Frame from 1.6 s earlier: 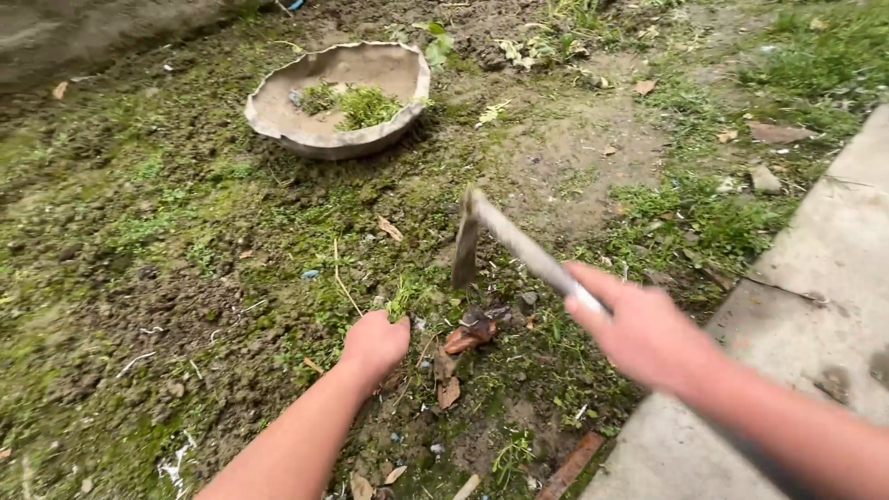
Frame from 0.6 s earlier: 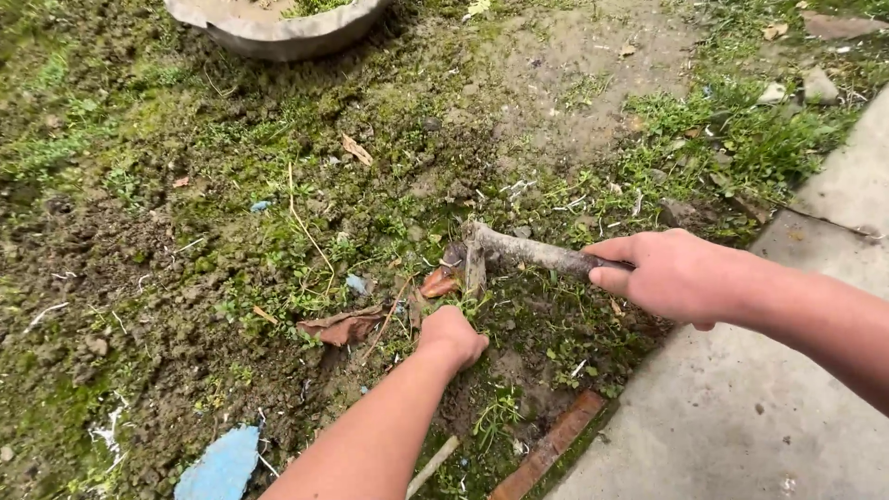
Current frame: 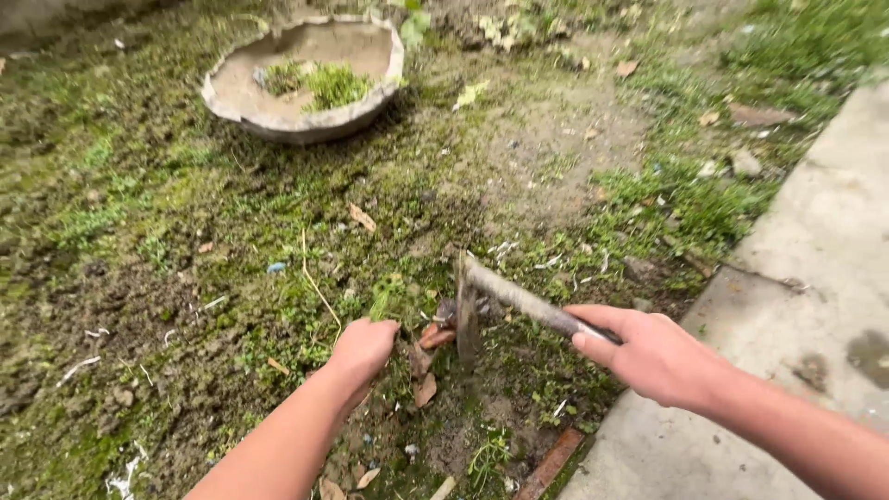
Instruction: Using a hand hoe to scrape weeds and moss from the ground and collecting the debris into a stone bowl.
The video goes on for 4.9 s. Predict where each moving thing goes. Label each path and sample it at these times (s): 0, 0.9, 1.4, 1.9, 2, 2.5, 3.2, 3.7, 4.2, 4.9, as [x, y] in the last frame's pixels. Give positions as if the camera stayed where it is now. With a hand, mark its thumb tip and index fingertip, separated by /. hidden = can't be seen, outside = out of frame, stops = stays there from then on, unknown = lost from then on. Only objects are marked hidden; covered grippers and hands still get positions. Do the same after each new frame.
hand hoe with metal handle: [526, 301] [604, 305] [625, 306] [611, 279] [612, 247] [637, 251] [637, 249] [624, 261] [600, 180] [559, 203]
bunch of green weeds: [381, 303] [445, 225] [459, 232] [460, 237] [466, 245] [569, 319] [564, 350] [447, 248] [407, 236] [409, 243]
left hand: [402, 338]/[389, 340] [462, 250]/[455, 262] [470, 257]/[447, 259] [474, 264]/[435, 249] [475, 274]/[459, 279] [523, 336]/[546, 339] [520, 369]/[535, 367] [464, 270]/[455, 282] [424, 255]/[390, 256] [425, 259]/[395, 263]
right hand: [581, 333]/[574, 313] [655, 350]/[640, 311] [669, 346]/[655, 308] [683, 342]/[661, 287] [681, 318]/[663, 260] [685, 297]/[677, 264] [690, 304]/[682, 266] [682, 314]/[670, 274] [658, 255]/[650, 202] [612, 287]/[601, 237]

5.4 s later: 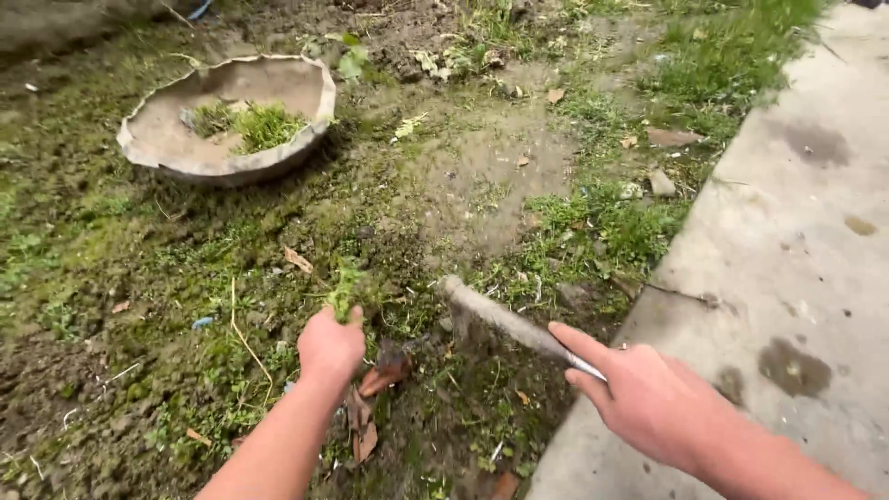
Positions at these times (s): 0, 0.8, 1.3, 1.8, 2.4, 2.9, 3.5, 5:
hand hoe with metal handle: [504, 318] [547, 244] [537, 248] [512, 307] [500, 288] [530, 369] [577, 293] [493, 317]
bunch of green weeds: [344, 290] [459, 339] [460, 341] [361, 295] [362, 283] [375, 267] [523, 397] [326, 291]
left hand: [362, 307]/[334, 306] [460, 361]/[440, 360] [425, 358]/[433, 369] [358, 328]/[353, 331] [340, 331]/[337, 307] [345, 322]/[356, 324] [480, 412]/[495, 423] [298, 340]/[307, 318]
right hand: [570, 364]/[552, 319] [588, 296]/[589, 261] [580, 299]/[578, 261] [585, 374]/[567, 318] [574, 367]/[557, 307] [622, 436]/[594, 379] [626, 345]/[617, 301] [584, 392]/[554, 330]

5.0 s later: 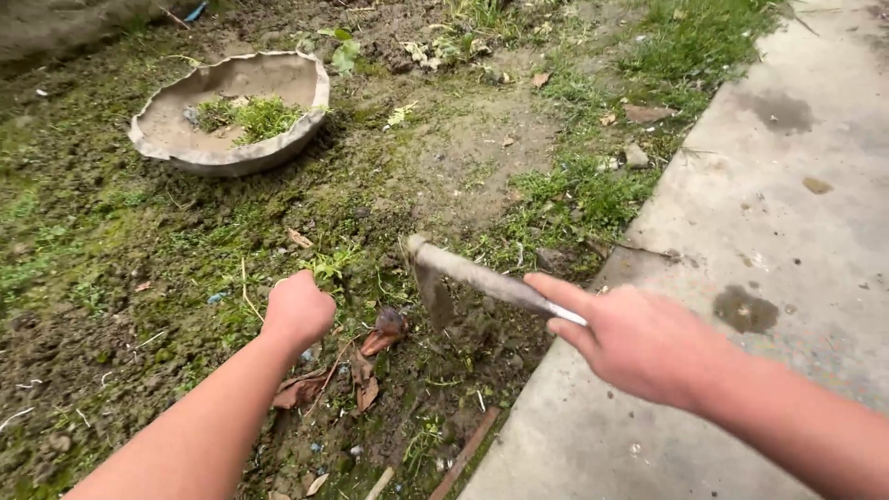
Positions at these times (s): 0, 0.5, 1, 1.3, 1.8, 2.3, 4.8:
hand hoe with metal handle: [474, 274] [527, 243] [500, 277] [511, 253] [497, 282] [530, 261] [518, 215]
bunch of green weeds: [331, 265] [440, 348] [487, 370] [422, 318] [407, 306] [500, 357] hidden
left hand: [307, 307]/[315, 291] [410, 379]/[422, 382] [466, 415]/[462, 414] [389, 337]/[395, 344] [397, 343]/[409, 350] [466, 386]/[465, 366] [284, 80]/[271, 89]
right hand: [549, 330]/[527, 284] [575, 289]/[567, 253] [546, 314]/[541, 284] [560, 293]/[552, 261] [552, 324]/[541, 290] [568, 301]/[565, 271] [570, 215]/[562, 196]

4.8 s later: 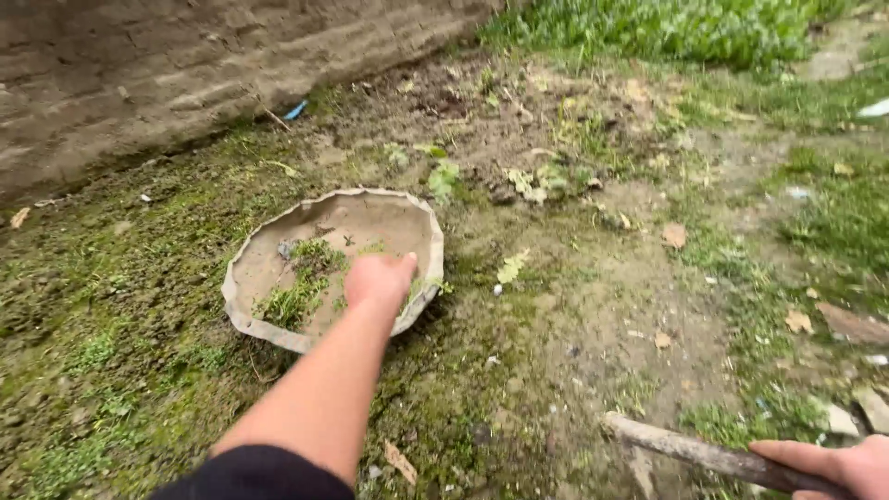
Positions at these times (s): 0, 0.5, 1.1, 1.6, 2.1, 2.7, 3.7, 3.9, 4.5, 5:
hand hoe with metal handle: [688, 450] [608, 455] [601, 446] [615, 444] [621, 473] [674, 478] [674, 477] [602, 436] outside outside
left hand: [412, 262]/[401, 283] [472, 440]/[481, 440] outside outside outside outside outside [512, 494]/outside outside outside
right hand: [785, 488]/[757, 440] [678, 484]/[653, 450] [666, 468]/[640, 436] [683, 479]/[653, 442] [704, 497]/[671, 469] outside/[711, 454] [757, 498]/[716, 457] [683, 457]/[645, 419] outside outside

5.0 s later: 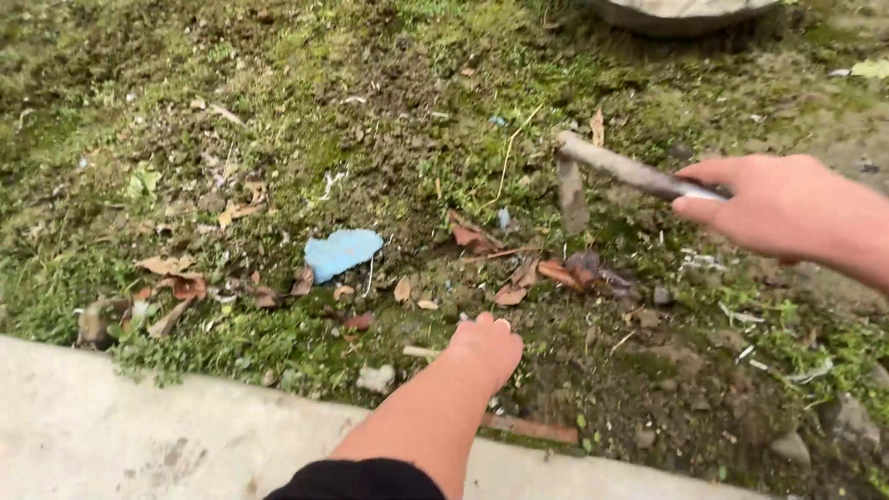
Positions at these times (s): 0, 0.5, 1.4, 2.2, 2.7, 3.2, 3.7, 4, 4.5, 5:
hand hoe with metal handle: [620, 167] [622, 192] [628, 223] [627, 235] [608, 235] [625, 237] stops
small tuft of green weeds: hidden [533, 335] [551, 345] [509, 272] [482, 223] hidden hidden hidden hidden hidden
left hand: [482, 375]/[500, 358] [496, 360]/[515, 364] [547, 351]/[557, 357] [557, 379]/[556, 388] [483, 238]/[481, 243] [554, 412]/[585, 390] [541, 385]/[549, 394] [556, 358]/[582, 350] [574, 419]/[570, 429] [592, 434]/[596, 443]
right hand: [678, 210]/[674, 193] [685, 231]/[683, 207] [694, 253]/[687, 233] [690, 270]/[690, 252] [667, 270]/[667, 237] [692, 281]/[680, 262] [693, 276]/[690, 256] [693, 279]/[692, 258] [682, 283]/[687, 265] [689, 278]/[690, 260]

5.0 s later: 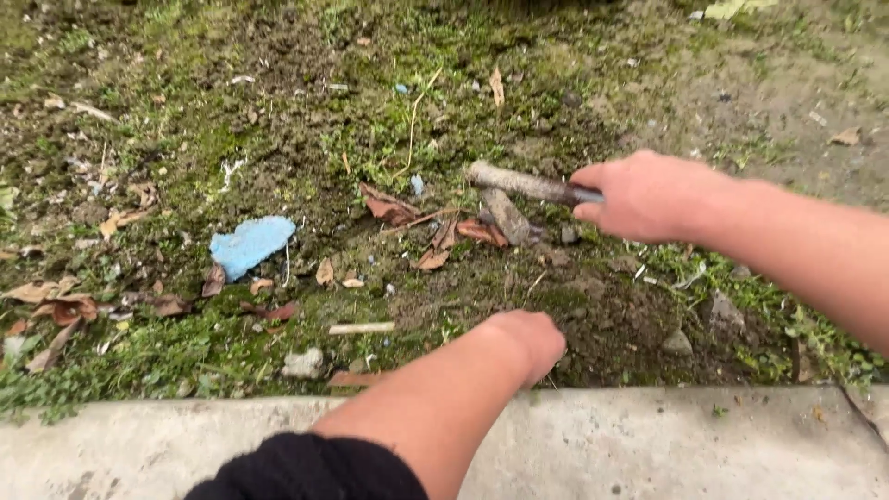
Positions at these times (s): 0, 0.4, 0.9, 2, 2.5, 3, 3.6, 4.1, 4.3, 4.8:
hand hoe with metal handle: [524, 183] [526, 185] [524, 186] [313, 203] [333, 233] [343, 230] [361, 237] [376, 234] [375, 235] [393, 232]
small tuft of green weeds: hidden hidden hidden [209, 244] hidden hidden hidden hidden [157, 306] hidden
left hand: [522, 372]/[527, 380] [489, 319]/[485, 320] [526, 358]/[520, 365] [210, 264]/[212, 270] [269, 369]/[276, 382] [266, 364]/[273, 370] [251, 378]/[251, 381] [270, 381]/[282, 377] [203, 338]/[200, 334] [210, 334]/[234, 327]
right hand: [576, 207]/[579, 193] [577, 211]/[584, 193] [579, 208]/[584, 193] [378, 209]/[382, 225] [389, 246]/[389, 220] [398, 246]/[397, 225] [413, 250]/[412, 221] [428, 243]/[427, 217] [431, 248]/[427, 224] [446, 241]/[441, 215]

